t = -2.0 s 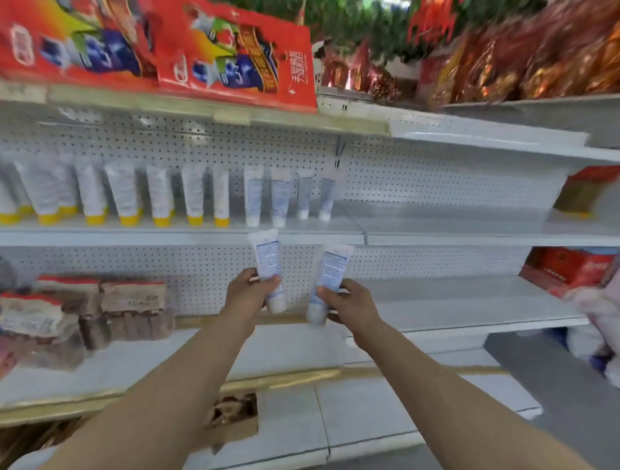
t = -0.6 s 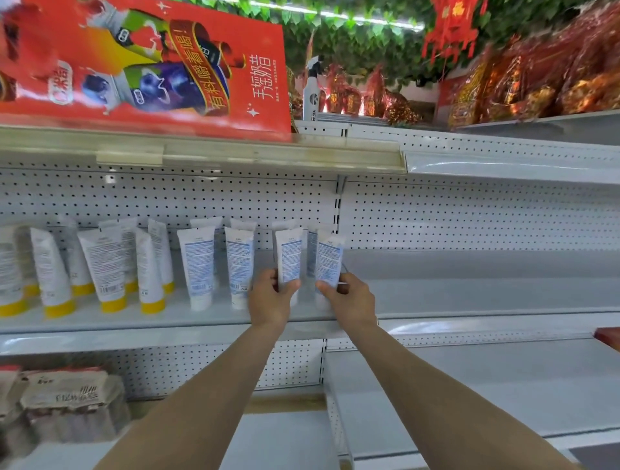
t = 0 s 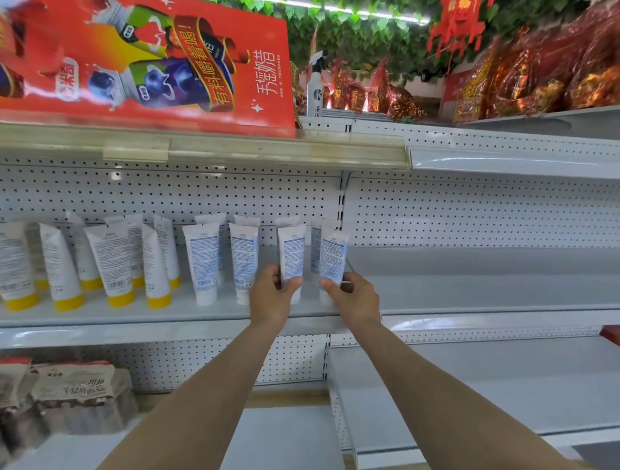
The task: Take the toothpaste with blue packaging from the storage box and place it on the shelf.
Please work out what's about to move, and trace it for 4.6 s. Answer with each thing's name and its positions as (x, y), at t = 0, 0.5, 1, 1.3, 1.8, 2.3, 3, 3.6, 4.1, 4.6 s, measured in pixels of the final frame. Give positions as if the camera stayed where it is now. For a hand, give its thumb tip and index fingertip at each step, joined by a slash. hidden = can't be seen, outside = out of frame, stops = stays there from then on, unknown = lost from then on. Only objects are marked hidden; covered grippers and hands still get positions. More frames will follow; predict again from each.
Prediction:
left hand: (300, 277)/(289, 273) (302, 288)/(286, 282) (242, 331)/(193, 295) (17, 436)/outside outside outside outside outside outside outside
right hand: (323, 278)/(331, 278) (323, 282)/(339, 280) (309, 338)/(335, 291) (123, 427)/(192, 317) outside outside outside outside outside outside

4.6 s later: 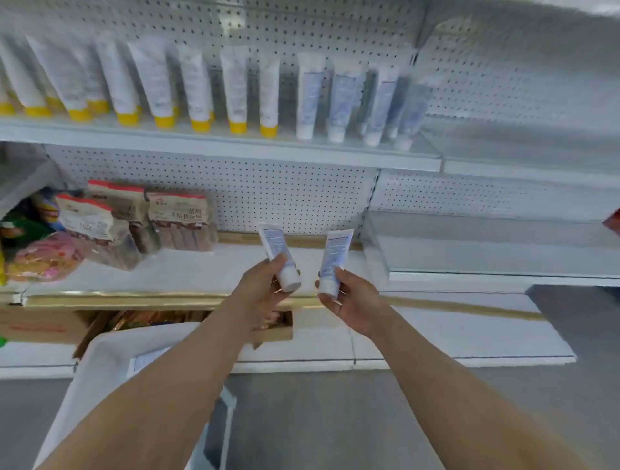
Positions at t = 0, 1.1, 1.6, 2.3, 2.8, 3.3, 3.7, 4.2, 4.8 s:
blue and white toothpaste tube: (279, 257) (451, 104) (428, 100) (425, 100) stops
blue and white toothpaste tube: (334, 262) (499, 115) (454, 111) stops
left hand: (289, 256)/(290, 263) (445, 120)/(437, 112) (423, 117)/(415, 109) (419, 116)/(412, 116) (418, 118)/(413, 118) (418, 117)/(411, 119) (425, 116)/(409, 120) (446, 131)/(409, 126) (451, 135)/(417, 106)
right hand: (333, 271)/(324, 274) (485, 128)/(489, 118) (446, 124)/(447, 117) (445, 123)/(445, 118) (443, 124)/(444, 119) (445, 124)/(446, 119) (445, 123)/(445, 120) (464, 134)/(473, 135) (493, 145)/(502, 113)

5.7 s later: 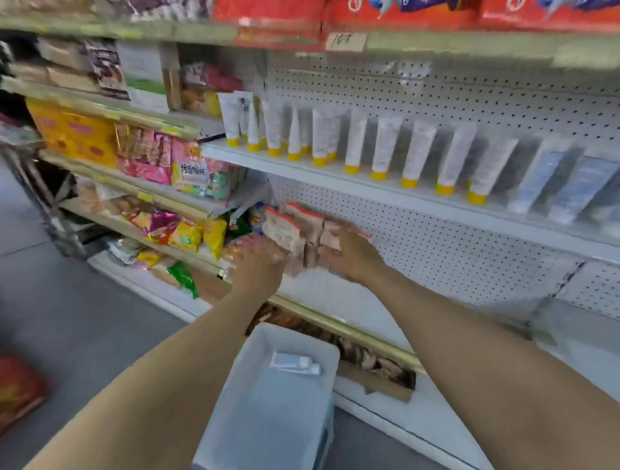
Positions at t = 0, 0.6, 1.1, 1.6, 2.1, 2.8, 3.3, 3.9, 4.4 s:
blue and white toothpaste tube: (291, 360) (291, 360) (275, 377) (274, 388) (277, 358) (522, 253) outside outside outside
blue and white toothpaste tube: (304, 369) (297, 365) (293, 363) (294, 396) (308, 357) outside outside outside outside
left hand: (285, 255)/(261, 247) (261, 350)/(249, 354) (270, 380)/(258, 391) (285, 392)/(274, 405) (280, 356)/(281, 370) (550, 279)/(532, 267) outside outside outside
right hand: (319, 249)/(332, 233) (289, 347)/(298, 345) (294, 370)/(302, 364) (282, 397)/(292, 404) (303, 357)/(305, 364) (596, 296)/(596, 298) outside outside outside

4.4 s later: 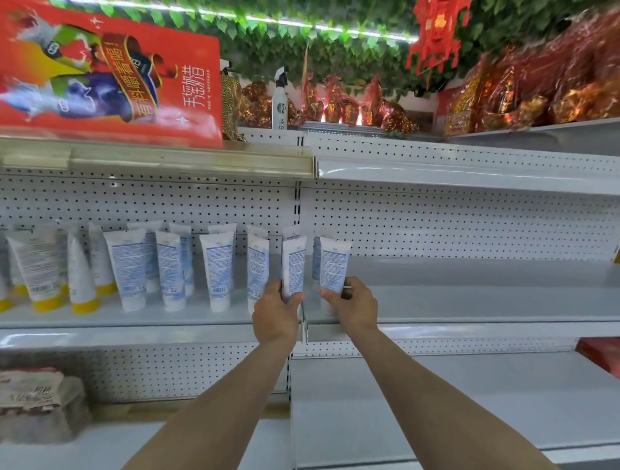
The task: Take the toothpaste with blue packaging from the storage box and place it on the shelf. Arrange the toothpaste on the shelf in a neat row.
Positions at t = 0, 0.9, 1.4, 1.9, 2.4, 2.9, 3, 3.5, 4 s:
left hand: (301, 290)/(289, 291) (298, 287)/(288, 289) (298, 287)/(288, 290) (307, 304)/(282, 292) (130, 338)/(114, 275) unknown
right hand: (322, 288)/(334, 285) (322, 288)/(330, 292) (322, 289)/(330, 293) (328, 296)/(357, 287) (201, 331)/(231, 267) unknown

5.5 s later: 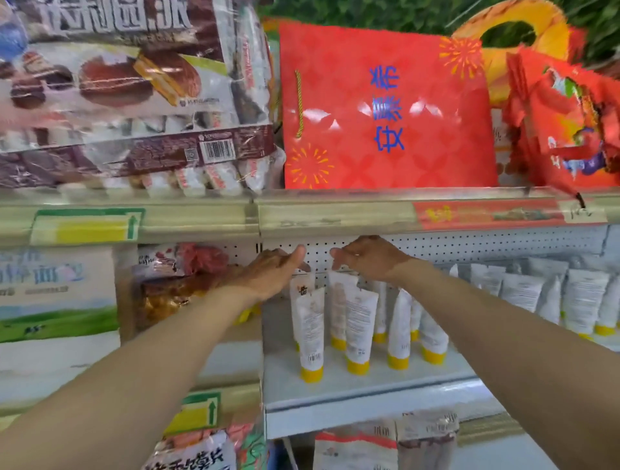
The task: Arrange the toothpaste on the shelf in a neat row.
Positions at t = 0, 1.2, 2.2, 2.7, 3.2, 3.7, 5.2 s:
white tube with yellow cap: (300, 296) (303, 312) (319, 312) stops
white tube with yellow cap: (339, 306) (344, 315) (369, 320) stops
left hand: (304, 245)/(312, 274) (308, 278)/(302, 279) (305, 261)/(305, 263) (323, 263)/(329, 286) (332, 279)/(333, 279) (316, 294)/(325, 296) (340, 268)/(326, 270)
right hand: (330, 249)/(334, 273) (332, 277)/(331, 274) (333, 263)/(333, 262) (345, 280)/(350, 295) (354, 295)/(344, 293) (350, 293)/(348, 289) (376, 261)/(380, 264)

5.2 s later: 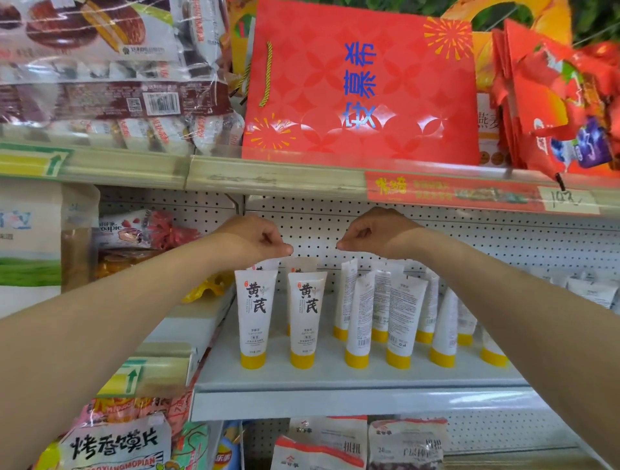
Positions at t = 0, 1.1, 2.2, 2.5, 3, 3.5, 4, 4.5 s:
left hand: (294, 247)/(283, 251) (353, 265)/(356, 261) (353, 264)/(350, 260) (362, 259)/(354, 252) (393, 266)/(386, 274) (370, 275)/(374, 274) (369, 274)/(364, 276) (364, 274)/(362, 276)
right hand: (336, 244)/(344, 250) (386, 264)/(376, 263) (375, 260)/(376, 259) (375, 252)/(375, 252) (401, 262)/(401, 275) (406, 282)/(395, 276) (399, 274)/(396, 270) (399, 280)/(398, 276)

